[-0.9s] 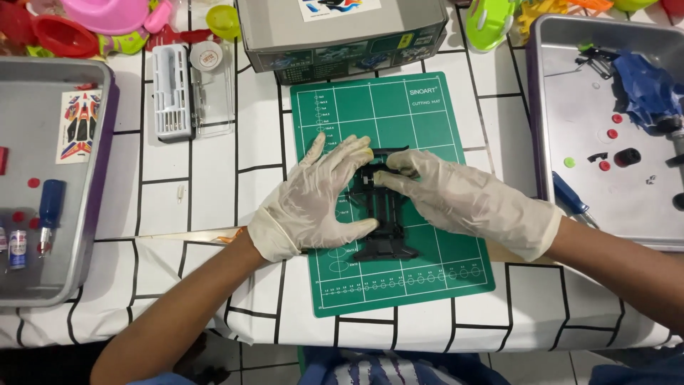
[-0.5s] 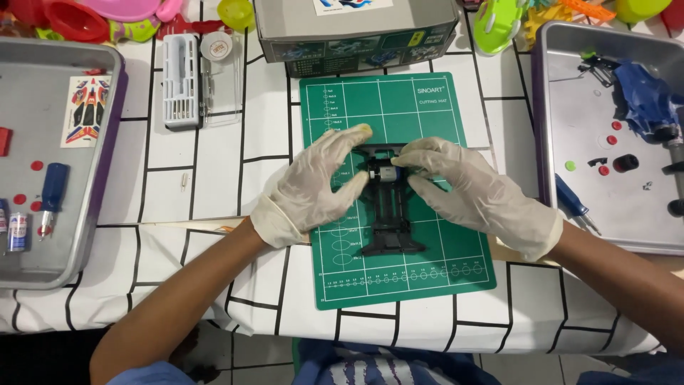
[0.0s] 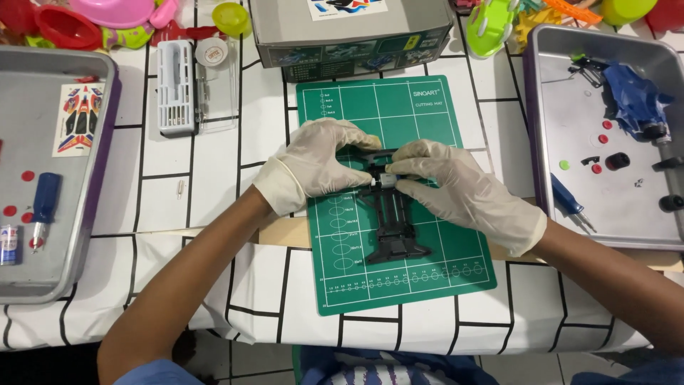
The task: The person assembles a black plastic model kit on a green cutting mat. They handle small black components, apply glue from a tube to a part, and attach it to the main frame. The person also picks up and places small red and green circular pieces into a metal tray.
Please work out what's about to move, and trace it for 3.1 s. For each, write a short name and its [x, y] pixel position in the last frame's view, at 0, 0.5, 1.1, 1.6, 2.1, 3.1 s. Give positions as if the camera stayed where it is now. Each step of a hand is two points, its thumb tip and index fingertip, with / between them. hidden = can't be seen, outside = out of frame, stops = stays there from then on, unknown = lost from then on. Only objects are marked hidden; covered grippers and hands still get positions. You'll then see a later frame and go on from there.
right hand: [401, 185]/[387, 164] [395, 186]/[383, 167] [530, 162]/[513, 140] [631, 184]/[619, 165] [575, 178]/[559, 161] [588, 184]/[568, 174]

